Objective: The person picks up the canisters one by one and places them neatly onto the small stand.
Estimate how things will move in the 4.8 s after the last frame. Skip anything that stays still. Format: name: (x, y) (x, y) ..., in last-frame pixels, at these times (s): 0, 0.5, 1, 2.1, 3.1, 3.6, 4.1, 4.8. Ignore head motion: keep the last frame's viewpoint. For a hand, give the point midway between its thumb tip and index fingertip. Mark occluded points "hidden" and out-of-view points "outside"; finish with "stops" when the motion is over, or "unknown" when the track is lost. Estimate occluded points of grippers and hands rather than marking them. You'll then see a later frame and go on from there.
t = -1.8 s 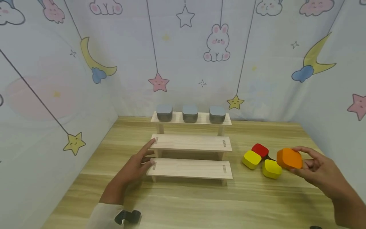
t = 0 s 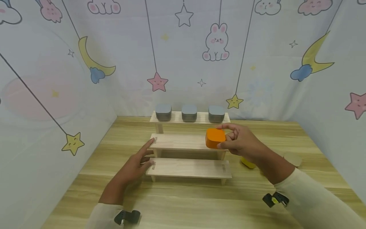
orange canister: (216, 138) (198, 136) (179, 137) (163, 137) stops
right hand: (213, 137) (196, 135) (177, 136) (160, 136) (160, 135) (165, 137) (183, 145) (210, 160)

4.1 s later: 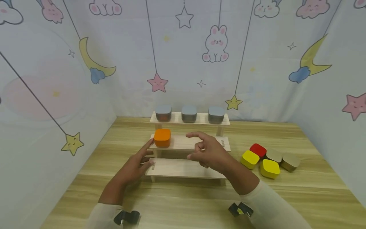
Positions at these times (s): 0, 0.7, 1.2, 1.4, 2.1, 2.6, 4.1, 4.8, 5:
right hand: (183, 145) (209, 160) (244, 155) (253, 155) (264, 161) (265, 162) (263, 167) (266, 165) (267, 163)

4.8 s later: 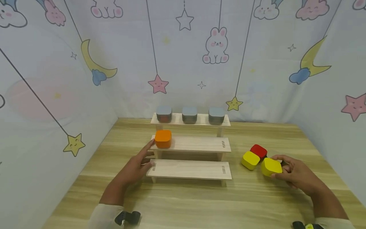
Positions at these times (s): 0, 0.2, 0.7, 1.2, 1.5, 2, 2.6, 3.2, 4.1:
yellow canister: (271, 167) (272, 166) (270, 158) (253, 149) (235, 145) (218, 140) (200, 137) (191, 138) (188, 140)
right hand: (266, 165) (267, 163) (265, 156) (247, 147) (229, 144) (213, 139) (195, 136) (186, 136) (184, 138)

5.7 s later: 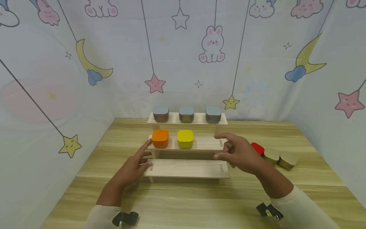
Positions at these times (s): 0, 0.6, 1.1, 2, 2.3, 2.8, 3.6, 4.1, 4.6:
right hand: (210, 146) (229, 150) (240, 150) (242, 154) (241, 154) (241, 155) (241, 159) (241, 159) (242, 154)

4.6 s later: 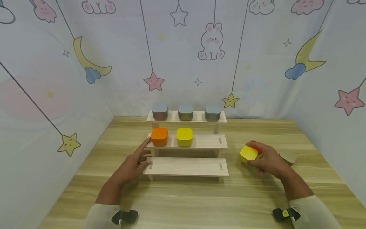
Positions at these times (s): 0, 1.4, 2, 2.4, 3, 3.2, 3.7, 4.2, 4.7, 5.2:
yellow canister: (249, 154) (235, 141) (217, 136) (215, 137) stops
right hand: (242, 153) (228, 138) (213, 135) (211, 138) (212, 137) (210, 139) (209, 139) (210, 140) (223, 149) (244, 154)

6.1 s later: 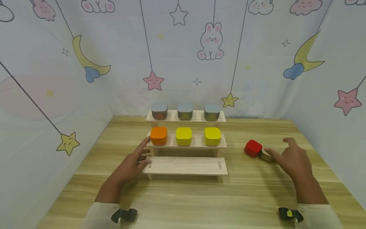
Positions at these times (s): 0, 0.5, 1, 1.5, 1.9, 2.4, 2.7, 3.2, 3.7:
gold canister: (285, 157) (285, 157) (285, 157) (285, 158) (285, 158) (290, 156) (294, 151) (291, 142) (278, 137)
right hand: (270, 144) (282, 150) (282, 154) (274, 159) (275, 158) (279, 158) (282, 153) (280, 144) (267, 141)

